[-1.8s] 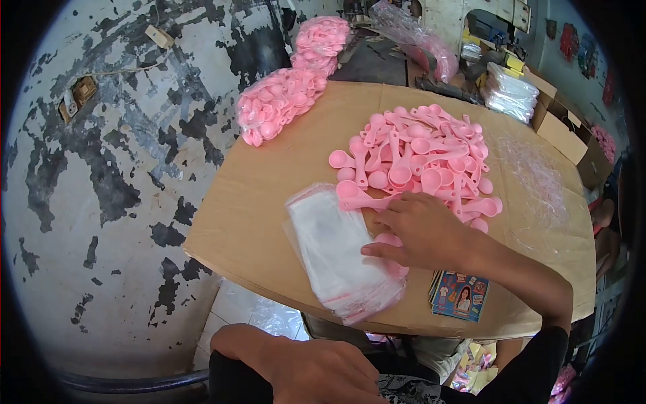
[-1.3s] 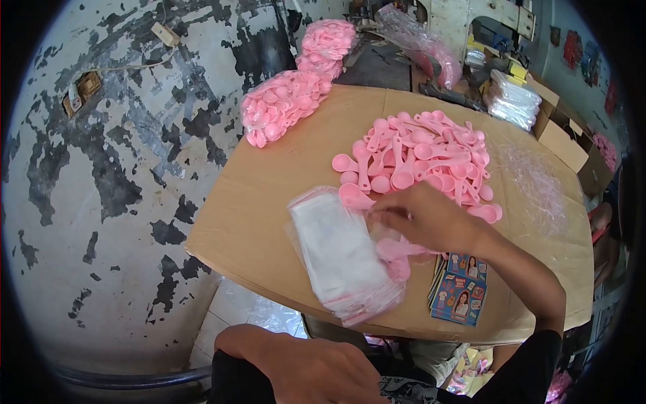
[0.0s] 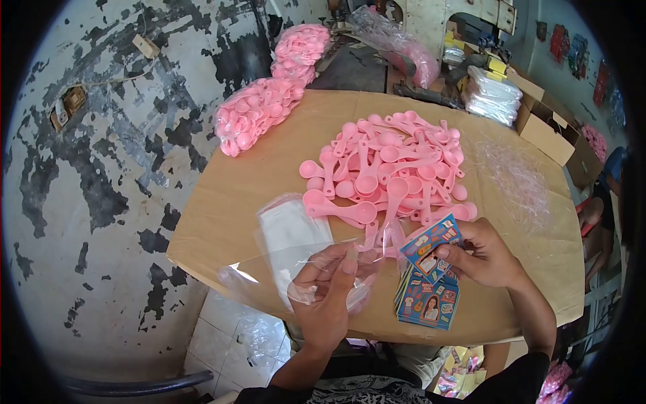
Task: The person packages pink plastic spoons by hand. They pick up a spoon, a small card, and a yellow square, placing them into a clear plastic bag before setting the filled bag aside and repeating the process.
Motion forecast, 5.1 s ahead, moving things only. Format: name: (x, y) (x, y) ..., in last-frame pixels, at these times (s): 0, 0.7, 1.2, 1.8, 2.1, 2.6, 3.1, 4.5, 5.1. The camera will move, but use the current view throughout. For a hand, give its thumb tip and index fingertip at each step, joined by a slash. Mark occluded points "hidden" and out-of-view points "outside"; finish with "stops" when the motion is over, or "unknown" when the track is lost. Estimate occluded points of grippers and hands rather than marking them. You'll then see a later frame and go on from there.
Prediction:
clear plastic bag: (308, 271) (338, 269) (350, 280) (287, 298) (282, 284) (292, 293) (395, 239) (414, 249) (396, 270)
blue printed card with yellow back: (434, 246) (355, 268) (345, 282) (273, 303) (261, 290) (279, 297) (376, 245) hidden (407, 291)
pink plastic spoon: (394, 202) (394, 202) (394, 202) (384, 198) (402, 192) (362, 288) (419, 231) hidden (403, 291)
left hand: (345, 262)/(347, 241) (370, 273)/(362, 240) (362, 287)/(342, 240) (322, 309)/(283, 261) (303, 286)/(264, 248) (339, 292)/(299, 251) outside (416, 264)/(410, 229) (377, 248)/(385, 221)
right hand: (438, 253)/(427, 243) (387, 277)/(376, 263) (376, 287)/(383, 279) (384, 214)/(402, 213) (419, 204)/(418, 205) (380, 294)/(370, 275) (463, 214)/(453, 215) (412, 194)/(411, 194) (414, 232)/(404, 209)

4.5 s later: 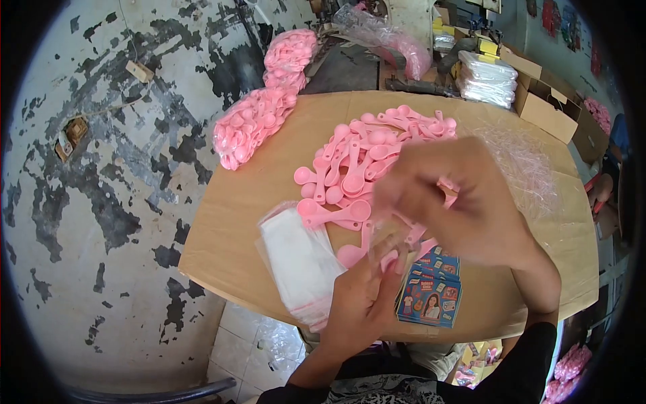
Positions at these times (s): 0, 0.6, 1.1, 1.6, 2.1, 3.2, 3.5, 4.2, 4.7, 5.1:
clear plastic bag: (394, 252) (380, 273) (386, 279) (374, 279) (400, 208) (387, 210) (387, 212) hidden hidden hidden
blue printed card with yellow back: hidden (390, 294) (389, 302) (383, 301) (395, 231) (385, 219) (384, 221) hidden hidden hidden
pink plastic spoon: hidden (378, 296) (378, 299) (383, 303) (397, 231) (381, 215) (382, 220) hidden hidden hidden
clear plastic bag: hidden hidden hidden hidden hidden hidden hidden (304, 264) (306, 264) (399, 245)
left hand: (401, 266)/(394, 231) (359, 253)/(368, 225) (370, 264)/(372, 232) (340, 253)/(353, 221) (388, 164)/(412, 144) (365, 182)/(380, 181) (373, 197)/(373, 191) (295, 306)/(300, 282) (306, 312)/(313, 300) (310, 311)/(315, 293)
right hand: (373, 201)/(376, 199) (392, 236)/(377, 214) (393, 241)/(396, 224) (523, 127)/(517, 125) (429, 202)/(421, 182) (428, 189)/(406, 189) (435, 191)/(416, 194) (432, 281)/(435, 261) (344, 254)/(348, 248) (410, 214)/(408, 214)

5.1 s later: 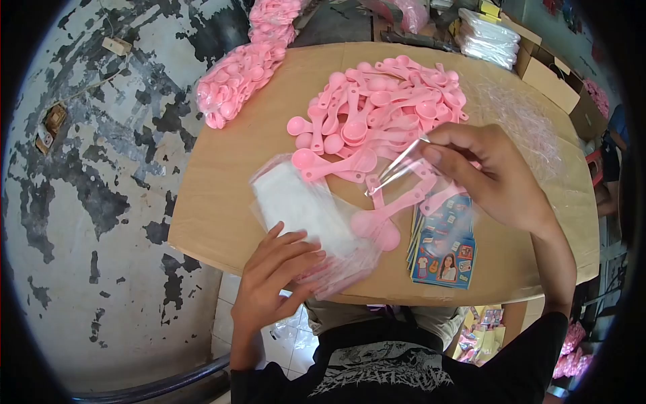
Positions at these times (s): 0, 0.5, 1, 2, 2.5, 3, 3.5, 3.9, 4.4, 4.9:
clear plastic bag: (424, 192) (435, 221) (423, 215) (419, 255) (373, 226) (378, 207) (345, 203) (351, 211) (403, 206) (361, 261)
blue printed card with yellow back: (444, 263) (444, 263) (444, 263) (444, 263) (444, 263) (441, 161) (451, 190) (444, 205) (418, 213) (362, 263)
left hand: (316, 276)/(321, 255) outside outside (394, 275)/(400, 239) (382, 235)/(392, 198) (398, 208)/(385, 178) (388, 212)/(376, 188) (398, 212)/(385, 186) (431, 228)/(425, 200) (343, 264)/(336, 212)
right hand: (434, 156)/(429, 157) (465, 212)/(458, 208) (450, 197)/(441, 195) (439, 232)/(431, 225) (451, 238)/(453, 222) (459, 178)/(448, 169) (468, 188)/(460, 180) (460, 199)/(454, 191) (450, 222)/(439, 208) (414, 252)/(394, 240)

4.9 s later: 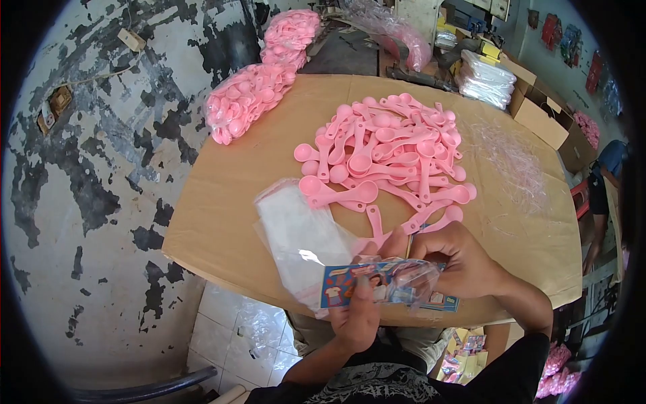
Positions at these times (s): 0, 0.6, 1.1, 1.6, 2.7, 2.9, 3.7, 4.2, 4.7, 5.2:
clear plastic bag: (368, 281) (319, 322) (329, 276) (350, 257) (428, 226) (446, 252) (438, 266) (445, 262) (435, 267) (432, 267)
blue printed card with yellow back: (363, 284) (301, 326) (302, 303) (325, 279) (454, 260) (471, 290) (453, 299) (461, 302) (445, 306) (439, 302)
pink plastic spoon: (425, 168) (425, 168) (425, 168) (458, 155) (433, 223) (453, 250) (444, 270) (451, 276) (442, 272) (434, 277)
left hand: (353, 283)/(347, 237) (372, 322)/(327, 295) (361, 280)/(309, 255) (378, 260)/(335, 222) (437, 258)/(429, 218) (437, 262)/(438, 230) (418, 244)/(420, 214) (423, 249)/(427, 212) (415, 245)/(412, 199) (411, 253)/(412, 223)
right hand: (413, 274)/(397, 263) (388, 309)/(371, 290) (449, 175)/(446, 181) (472, 165)/(465, 159) (480, 163)/(472, 143) (462, 211)/(450, 193) (449, 216)/(462, 209) (462, 222)/(467, 198) (443, 213)/(450, 197) (491, 166)/(498, 159)

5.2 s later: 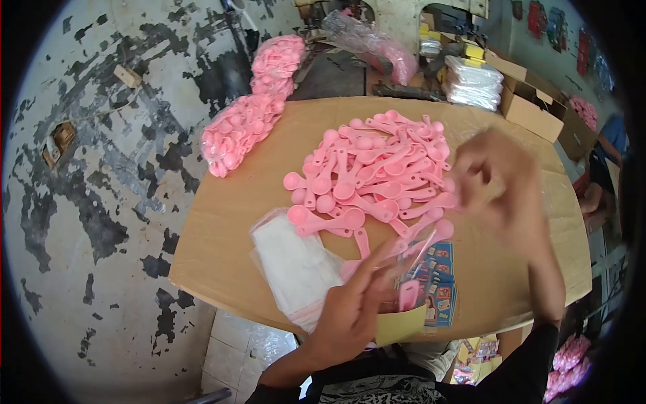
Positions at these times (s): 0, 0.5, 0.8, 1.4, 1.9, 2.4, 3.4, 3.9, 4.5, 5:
clear plastic bag: (406, 288) (404, 198) (385, 203) (391, 211) (386, 225) (432, 234) hidden hidden hidden hidden
blue printed card with yellow back: (401, 325) (393, 238) (382, 228) (389, 229) (383, 234) (428, 248) hidden hidden hidden hidden
pink plastic spoon: (408, 298) (407, 206) (395, 188) (395, 199) (395, 206) hidden hidden hidden hidden hidden
clear plastic bag: hidden hidden hidden hidden hidden hidden (333, 241) (341, 190) (311, 155) (288, 150)
blue printed card with yellow back: (423, 304) (423, 304) (423, 304) (423, 304) (423, 304) (423, 304) (423, 304) (423, 304) (384, 177) (358, 174)
left hand: (382, 277)/(386, 246) (374, 160)/(401, 154) (366, 169)/(384, 159) (379, 195)/(392, 180) (371, 206)/(381, 205) (371, 228)/(378, 188) (302, 320)/(303, 303) (351, 183)/(369, 176) (313, 152)/(335, 152) (298, 152)/(319, 141)
right hand: (460, 182)/(467, 174) (499, 137)/(488, 120) (401, 186)/(396, 175) (413, 189)/(400, 180) (429, 206)/(409, 207) (444, 216)/(434, 188) (359, 227)/(360, 229) (429, 294)/(427, 273) (387, 185)/(377, 180) (362, 180)/(354, 170)

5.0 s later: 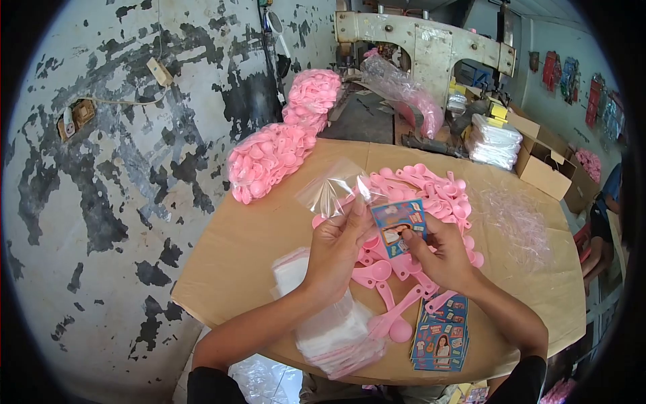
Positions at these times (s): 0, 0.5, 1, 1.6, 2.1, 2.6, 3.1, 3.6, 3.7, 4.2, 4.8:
clear plastic bag: (343, 197) (395, 229) (407, 260) (379, 229) (376, 237) (460, 213) (427, 237) (416, 258) (414, 264) (410, 270) (409, 272)
blue printed card with yellow back: (401, 228) (389, 237) (370, 253) (351, 227) (364, 238) (445, 230) (427, 264) (413, 288) (409, 293) (404, 299) (404, 299)
pink plastic spoon: hidden hidden hidden (485, 231) (432, 242) (464, 219) (423, 230) (413, 256) (412, 262) (407, 272) (407, 272)
left hand: (357, 201)/(372, 192) (409, 256)/(409, 225) (408, 268)/(404, 217) (382, 236)/(371, 201) (397, 240)/(388, 214) (365, 208)/(366, 182) (434, 255)/(433, 232) (399, 223)/(405, 212) (398, 226)/(407, 217) (402, 244)/(411, 242) (402, 248)/(411, 243)
right hand: (406, 235)/(399, 224) (415, 250)/(404, 248) (418, 267)/(413, 269) (482, 243)/(476, 233) (458, 243)/(456, 236) (486, 182)/(481, 183) (464, 169)/(459, 154) (429, 216)/(426, 200) (419, 226)/(418, 212) (418, 229)/(417, 216) (417, 231)/(420, 222)

